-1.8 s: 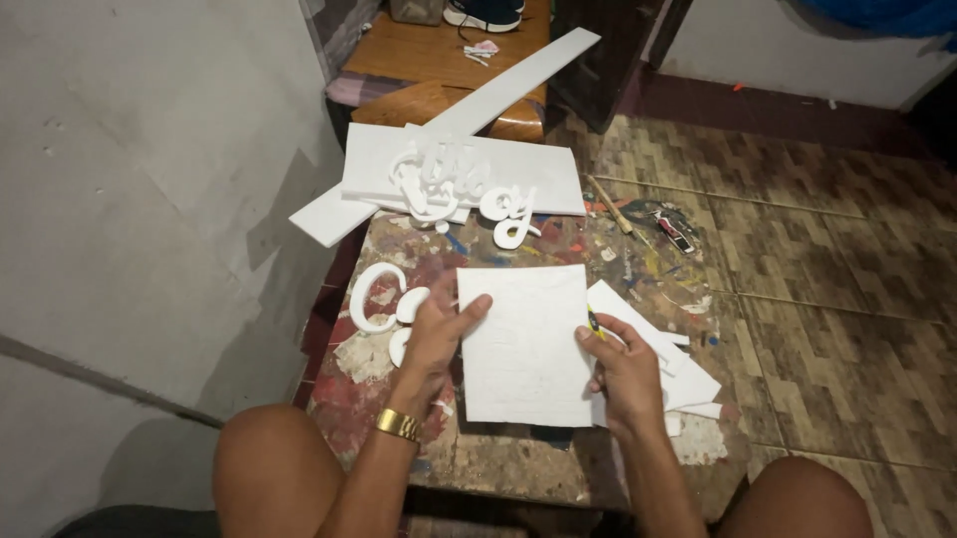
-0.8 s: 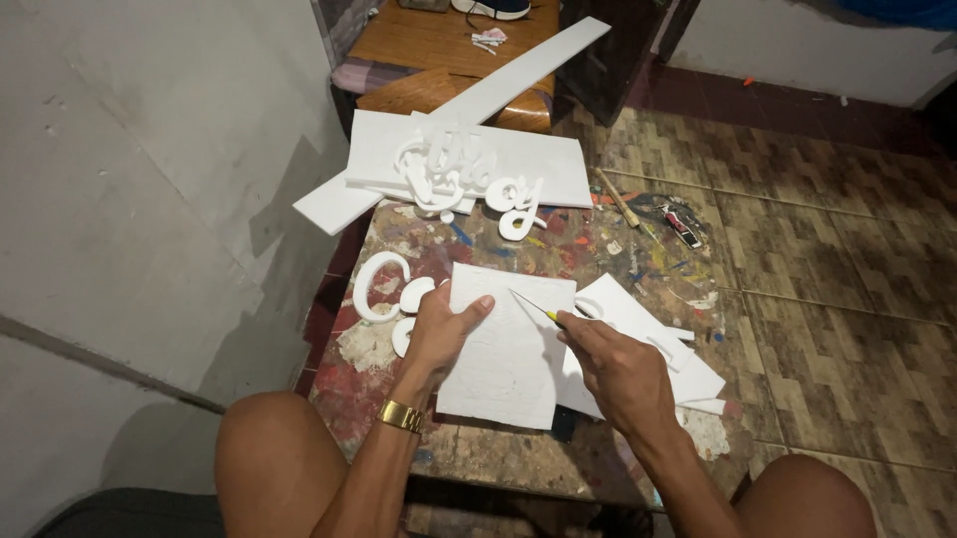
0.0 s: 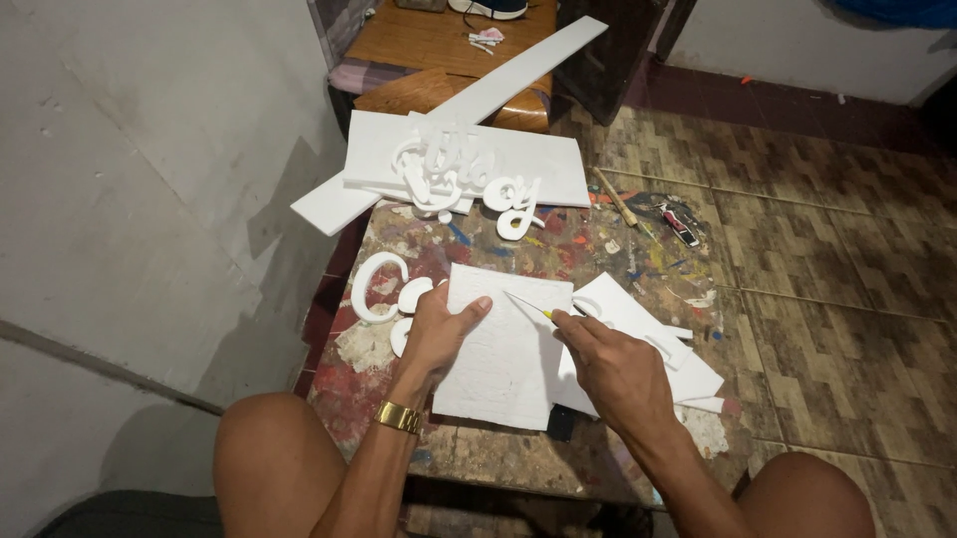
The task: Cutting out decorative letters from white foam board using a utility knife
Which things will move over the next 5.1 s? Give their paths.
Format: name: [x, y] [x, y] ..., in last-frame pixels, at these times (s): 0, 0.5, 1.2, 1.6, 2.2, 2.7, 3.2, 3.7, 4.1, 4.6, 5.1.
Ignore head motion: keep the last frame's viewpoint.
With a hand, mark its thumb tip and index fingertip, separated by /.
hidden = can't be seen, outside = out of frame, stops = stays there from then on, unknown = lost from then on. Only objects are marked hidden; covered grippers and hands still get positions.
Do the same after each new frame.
white foam board with traced letters: [502, 347] [501, 347] [496, 338] [495, 336] [497, 327] [515, 302] [520, 307] [521, 307] [523, 308] [527, 305] [531, 277]
yellow and black utility knife: [549, 315] [545, 319] [529, 313] [524, 312] [520, 316] [524, 299] [532, 310] [531, 313] [529, 319] [522, 315] [519, 306]
left hand: [492, 303]/[480, 301] [495, 305]/[485, 301] [489, 302]/[480, 297] [493, 300]/[483, 296] [481, 290]/[471, 291] [473, 289]/[462, 286] [482, 296]/[470, 294] [479, 295]/[469, 295] [479, 299]/[473, 300] [484, 300]/[475, 298] [484, 299]/[472, 286]
right hand: [567, 334]/[550, 319] [566, 333]/[550, 328] [547, 328]/[537, 327] [541, 333]/[533, 329] [527, 330]/[528, 324] [534, 321]/[532, 311] [548, 335]/[542, 326] [545, 338]/[541, 327] [543, 344]/[542, 328] [530, 335]/[530, 325] [533, 327]/[525, 313]

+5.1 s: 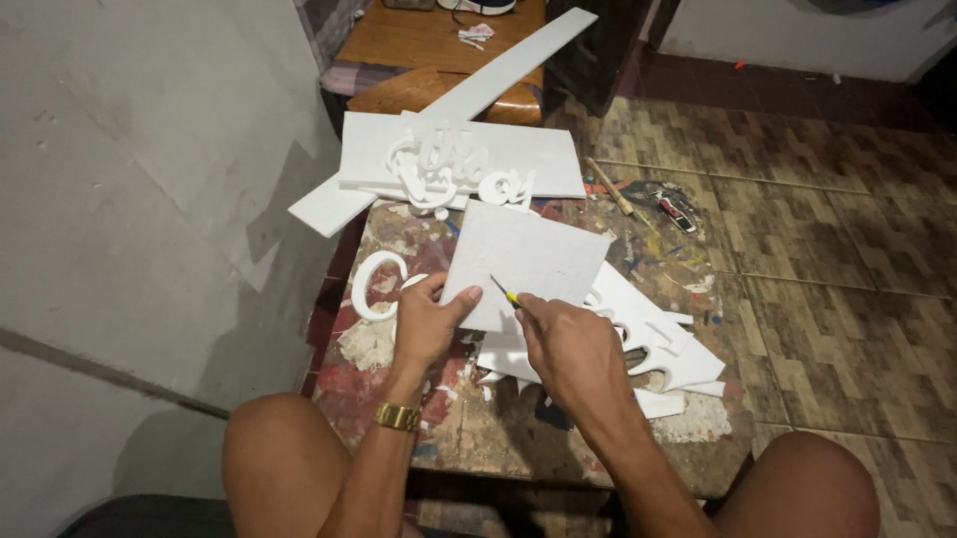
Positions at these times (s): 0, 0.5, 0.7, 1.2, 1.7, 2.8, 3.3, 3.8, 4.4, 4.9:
white foam board with traced letters: [525, 271] [526, 274] [522, 273] [524, 276] [522, 272] [506, 266] [507, 262] [505, 262] [495, 272] [496, 273]
yellow and black utility knife: [513, 299] [509, 307] [508, 313] [503, 318] [504, 323] [548, 300] [518, 312] [515, 311] [507, 317] [506, 319]
right hand: [527, 320]/[519, 306] [518, 326]/[517, 316] [517, 331]/[517, 321] [510, 337]/[513, 326] [512, 346]/[512, 334] [559, 334]/[560, 304] [525, 346]/[528, 317] [520, 346]/[525, 318] [515, 349]/[517, 323] [514, 350]/[518, 323]

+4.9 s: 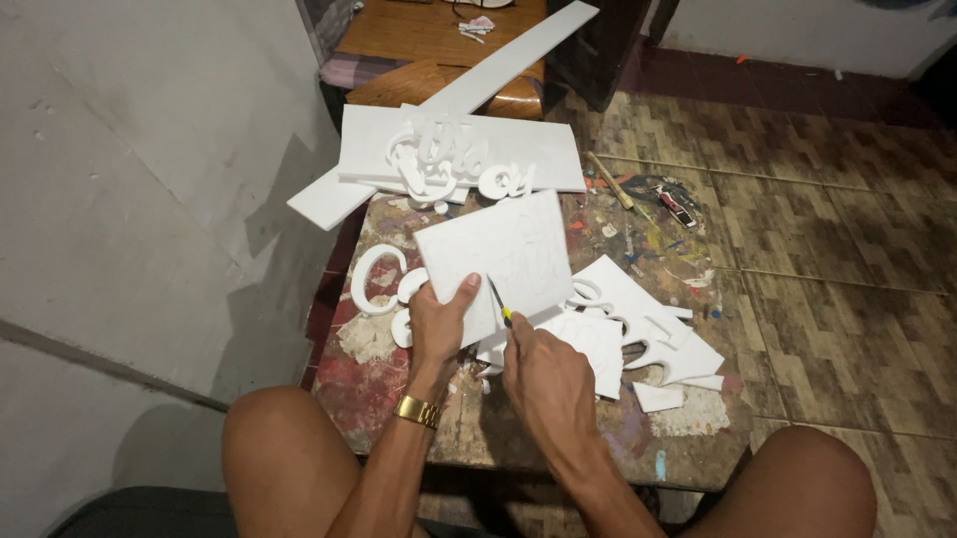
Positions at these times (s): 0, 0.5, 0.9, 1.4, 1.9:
yellow and black utility knife: [507, 314] [504, 307] [502, 323] [508, 328] [513, 332]
right hand: [515, 344]/[518, 318] [508, 331]/[510, 315] [508, 349]/[511, 333] [519, 351]/[516, 342] [536, 345]/[528, 336]

